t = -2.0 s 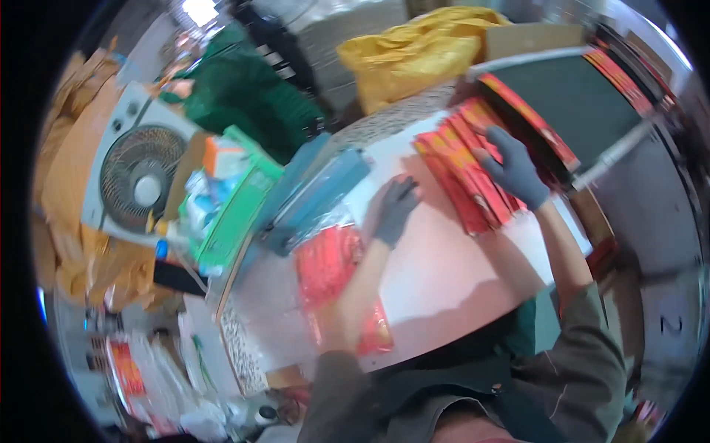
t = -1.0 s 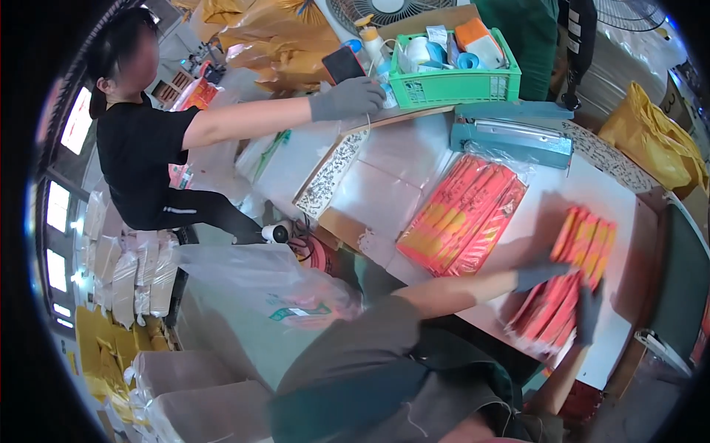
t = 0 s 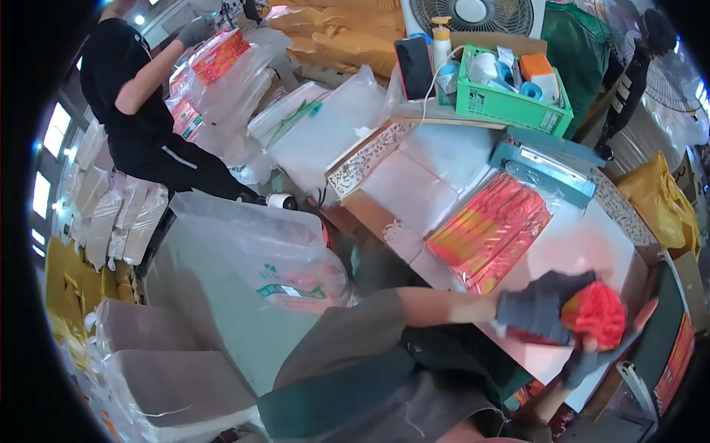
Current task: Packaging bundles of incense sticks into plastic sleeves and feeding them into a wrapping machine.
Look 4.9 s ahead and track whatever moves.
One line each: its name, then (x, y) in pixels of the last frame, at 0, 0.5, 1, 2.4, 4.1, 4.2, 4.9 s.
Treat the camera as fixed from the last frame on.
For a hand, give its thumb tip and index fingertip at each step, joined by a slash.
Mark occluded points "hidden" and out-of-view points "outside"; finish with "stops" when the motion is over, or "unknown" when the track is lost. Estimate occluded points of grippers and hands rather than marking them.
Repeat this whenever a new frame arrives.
bundle of red incense packets: (591, 316) (488, 323) (481, 317) (486, 317) (553, 249) (538, 256) (526, 212)
clear plastic sleeve: hidden hidden (429, 175) (498, 229) (563, 229) (551, 234) (530, 206)
left hand: (575, 341)/(605, 261) (502, 292)/(509, 278) (390, 185)/(388, 179) (487, 303)/(486, 290) (555, 259)/(564, 235) (545, 239)/(550, 230) (505, 171)/(510, 175)
right hand: (588, 341)/(645, 301) (527, 276)/(522, 271) (511, 269)/(507, 262) (527, 275)/(528, 248) (596, 205)/(608, 195) (594, 156)/(604, 156) (586, 146)/(588, 148)

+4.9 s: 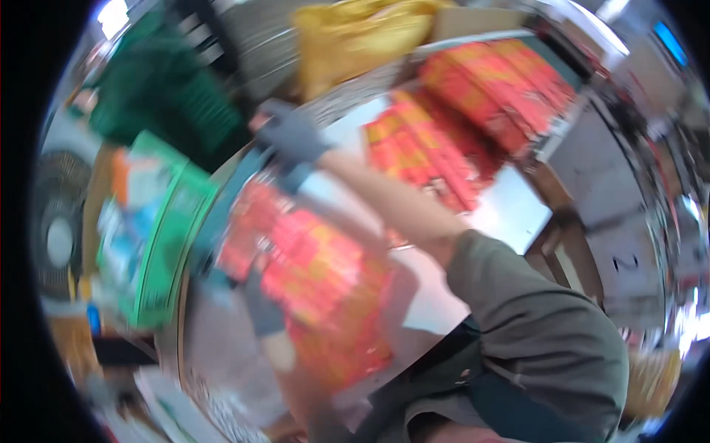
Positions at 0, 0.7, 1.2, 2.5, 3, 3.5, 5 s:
bagged bundle of red incense packets: (338, 349) (357, 399) (371, 431) hidden hidden hidden hidden
bundle of red incense packets: (297, 255) (322, 323) (355, 395) hidden hidden hidden hidden
clear plastic sleeve: (291, 246) (317, 313) (345, 392) hidden hidden hidden hidden
bundle of red incense packets: (427, 155) (427, 155) (427, 155) (427, 155) (433, 150) (398, 169) (350, 260)
left hand: (242, 279)/(248, 263) (271, 323)/(263, 308) (304, 430)/(288, 408) unknown
right hand: (236, 136)/(241, 129) (331, 312)/(320, 252) (361, 349)/(335, 357) (286, 438)/(274, 431) (505, 91)/(518, 78) (421, 131)/(436, 116) (497, 335)/(497, 218)

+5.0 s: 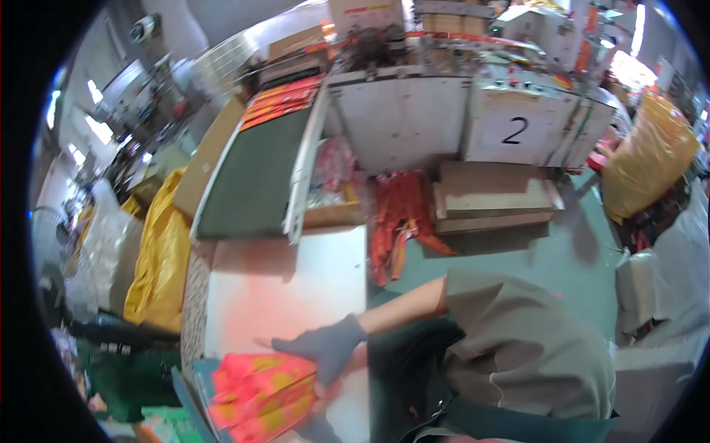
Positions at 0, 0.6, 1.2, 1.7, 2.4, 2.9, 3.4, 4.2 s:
bundle of red incense packets: (264, 396) (375, 394) (375, 404) (375, 410) (375, 403) (359, 410) outside (262, 408)
clear plastic sleeve: hidden hidden hidden outside outside (328, 422) outside (252, 405)
left hand: (315, 384)/(292, 378) (341, 391)/(307, 388) outside outside (336, 422)/(329, 423) (353, 414)/(359, 401) outside (244, 403)/(243, 399)
right hand: (325, 396)/(261, 329) (324, 396)/(298, 391) (318, 415)/(316, 421) (314, 423)/(310, 430) (312, 418)/(283, 407) (404, 404)/(366, 389) (244, 419)/(229, 412) (170, 381)/(153, 358)

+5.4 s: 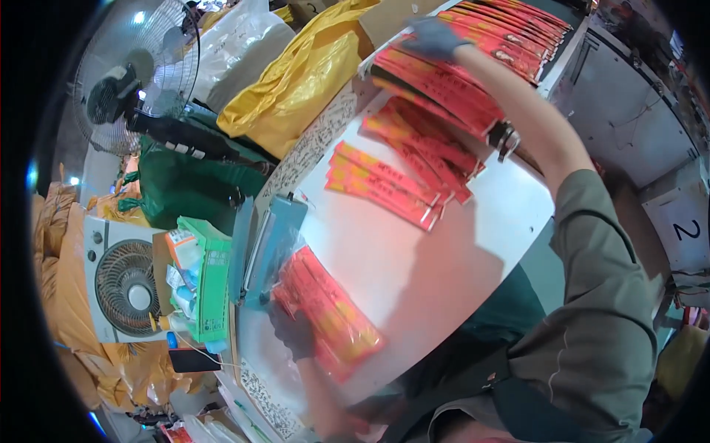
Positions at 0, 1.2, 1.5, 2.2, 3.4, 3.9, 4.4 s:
bundle of red incense packets: (427, 122) (405, 208) (390, 216) (408, 274) (447, 324) (448, 329) (452, 335)
clear plastic sleeve: hidden hidden hidden hidden (277, 385) (277, 383) (307, 382)
left hand: (297, 308)/(277, 298) (362, 195)/(327, 190) (353, 201)/(319, 203) (439, 332)/(411, 304) (341, 367)/(342, 349) (273, 402)/(283, 406) (330, 365)/(334, 364)
right hand: (392, 51)/(402, 33) (367, 167)/(372, 131) (368, 175)/(388, 136) (447, 349)/(431, 280) (364, 345)/(366, 344) (360, 349)/(359, 346) (371, 343)/(360, 339)

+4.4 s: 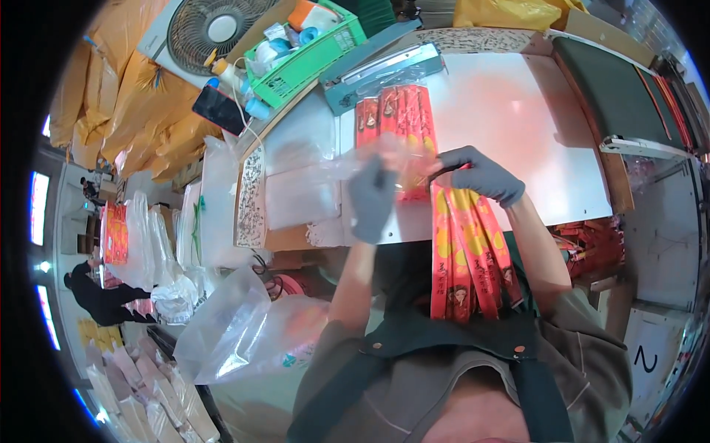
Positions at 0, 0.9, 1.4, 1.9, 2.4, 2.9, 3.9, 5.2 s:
bundle of red incense packets: (396, 127) (396, 127) (396, 127) (396, 127) (396, 127) (396, 127) (143, 227) hidden
clear plastic sleeve: (396, 116) (396, 116) (396, 116) (396, 116) (396, 116) (396, 116) (144, 224) hidden
bundle of red incense packets: (470, 253) (478, 192) (473, 159) (438, 147) (411, 120) (403, 140) (187, 292) hidden
clear plastic sleeve: (366, 166) (493, 182) (504, 139) (431, 124) (404, 107) (395, 127) (182, 283) hidden
large clear plastic sack: (244, 330) (244, 330) (244, 330) (244, 330) (244, 330) (244, 330) (263, 341) hidden
teal heat sealer arm: (369, 51) (369, 51) (369, 51) (370, 47) (369, 67) (366, 50) stops
left hand: (393, 173)/(397, 175) (417, 171)/(419, 154) (456, 128)/(451, 112) (430, 117)/(428, 105) (380, 96)/(383, 92) (374, 105)/(372, 105) (188, 353)/(179, 352) (238, 235)/(237, 206)
right hand: (443, 182)/(432, 174) (534, 206)/(531, 189) (506, 156)/(513, 97) (406, 29)/(419, 9) (406, 33)/(415, 30) (420, 66)/(421, 35) (157, 250)/(150, 240) (508, 195)/(494, 189)

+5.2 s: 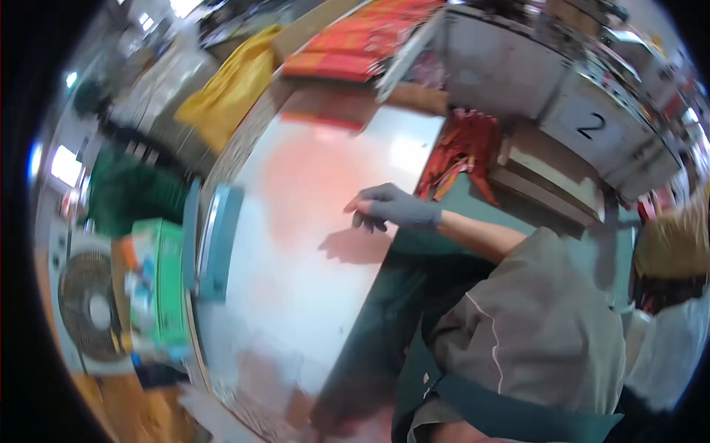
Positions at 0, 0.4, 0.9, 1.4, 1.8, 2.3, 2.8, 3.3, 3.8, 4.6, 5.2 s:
row of red incense packets: (361, 39) (361, 39) (361, 39) (361, 39) (361, 39) (361, 39) (364, 54) (359, 56) (352, 60) stops
long red wrapper strip: hidden hidden hidden hidden hidden hidden outside outside outside (416, 23) (381, 35)
left hand: (259, 437)/(234, 420) (324, 226)/(325, 196) (288, 139)/(287, 142) (263, 174)/(264, 176) (270, 196)/(270, 193) (279, 146)/(266, 139) (408, 34)/(398, 21) (396, 41)/(389, 36) (384, 1)/outside (403, 46)/(395, 37) (364, 64)/(370, 58)
right hand: (368, 210)/(357, 218) (552, 117)/(553, 112) (591, 87)/(611, 93) (586, 83)/(606, 83) (492, 94)/(495, 60) (416, 24)/(425, 8) outside outside outside (443, 9)/outside (594, 96)/(613, 107)

